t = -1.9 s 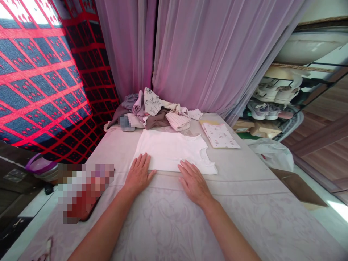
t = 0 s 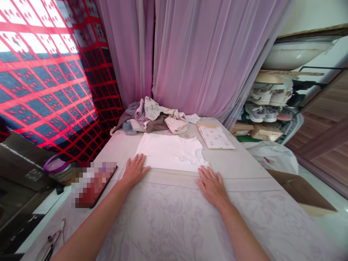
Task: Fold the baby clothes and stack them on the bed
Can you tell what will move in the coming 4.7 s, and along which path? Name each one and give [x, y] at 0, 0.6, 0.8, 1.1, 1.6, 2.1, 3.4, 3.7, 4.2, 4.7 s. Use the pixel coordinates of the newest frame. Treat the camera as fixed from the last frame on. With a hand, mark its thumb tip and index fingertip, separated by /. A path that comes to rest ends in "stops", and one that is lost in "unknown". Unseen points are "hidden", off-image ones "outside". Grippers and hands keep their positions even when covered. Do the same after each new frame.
left hand: [148, 166]/[145, 156] [141, 174]/[137, 165] [140, 174]/[136, 164] [141, 174]/[140, 165] [157, 177]/[158, 166] stops
right hand: [198, 179]/[198, 169] [199, 179]/[198, 169] [199, 178]/[199, 169] [200, 178]/[199, 170] [162, 172]/[158, 167] [165, 166]/[165, 170] [173, 167]/[174, 168] [173, 167]/[174, 168] [181, 166]/[176, 166] [182, 168]/[178, 166]

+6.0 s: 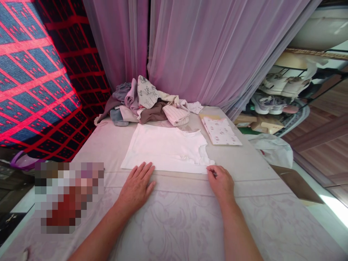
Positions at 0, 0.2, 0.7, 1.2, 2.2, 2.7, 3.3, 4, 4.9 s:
right hand: [210, 171]/[207, 170] [209, 170]/[207, 170] [205, 169]/[208, 169] [217, 171]/[210, 168] [198, 169]/[195, 168] [198, 169]/[194, 168] [198, 169]/[194, 168] [197, 169]/[193, 164] [196, 169]/[191, 165]

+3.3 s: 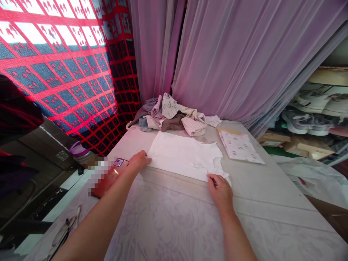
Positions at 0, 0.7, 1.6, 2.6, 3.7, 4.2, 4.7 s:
left hand: [149, 159]/[146, 158] [153, 150]/[149, 154] [162, 165]/[160, 154] stops
right hand: [210, 178]/[207, 177] [210, 178]/[206, 173] [209, 178]/[205, 173] [180, 175]/[185, 164] [189, 184]/[192, 171] [211, 191]/[215, 179] [212, 191]/[217, 180]

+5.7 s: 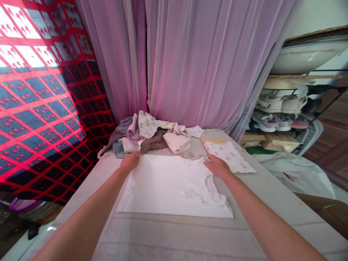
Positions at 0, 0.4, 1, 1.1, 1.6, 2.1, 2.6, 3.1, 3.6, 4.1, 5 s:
left hand: [138, 157]/[141, 155] [140, 157]/[138, 155] [135, 159]/[137, 158] [133, 164]/[136, 162] [130, 180]/[135, 179] [134, 176]/[137, 175] [143, 176]/[145, 167] stops
right hand: [204, 162]/[205, 156] [202, 161]/[201, 157] [209, 165]/[204, 162] [212, 169]/[206, 166] [215, 181]/[206, 174] [215, 171]/[206, 167] [209, 170]/[209, 170] [192, 174]/[191, 168] [204, 176]/[202, 171] [211, 173]/[211, 176] [210, 173]/[211, 178]

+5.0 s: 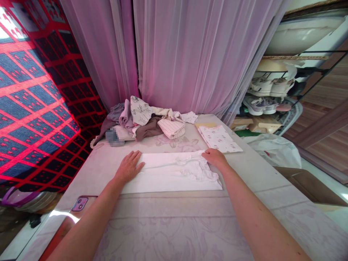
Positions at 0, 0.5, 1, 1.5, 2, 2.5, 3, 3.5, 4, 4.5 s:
left hand: [143, 163]/[141, 153] [143, 163]/[141, 153] [143, 163]/[141, 153] [143, 163]/[141, 153] [143, 163]/[141, 153] [141, 160]/[140, 152] [144, 181]/[139, 168] [144, 181]/[140, 168] stops
right hand: [203, 155]/[204, 159] [203, 150]/[204, 151] [202, 150]/[203, 151] [189, 160]/[188, 155] [193, 158]/[194, 152] [196, 159]/[195, 152] [166, 175]/[165, 162] [172, 175]/[170, 167] [172, 174]/[171, 170] [174, 171]/[174, 166]

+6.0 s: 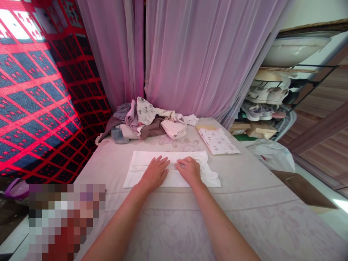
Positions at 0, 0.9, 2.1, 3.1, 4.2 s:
right hand: [177, 163]/[177, 163] [178, 165]/[174, 160] [182, 169]/[183, 172] [178, 170]/[177, 162] [182, 169]/[179, 166]

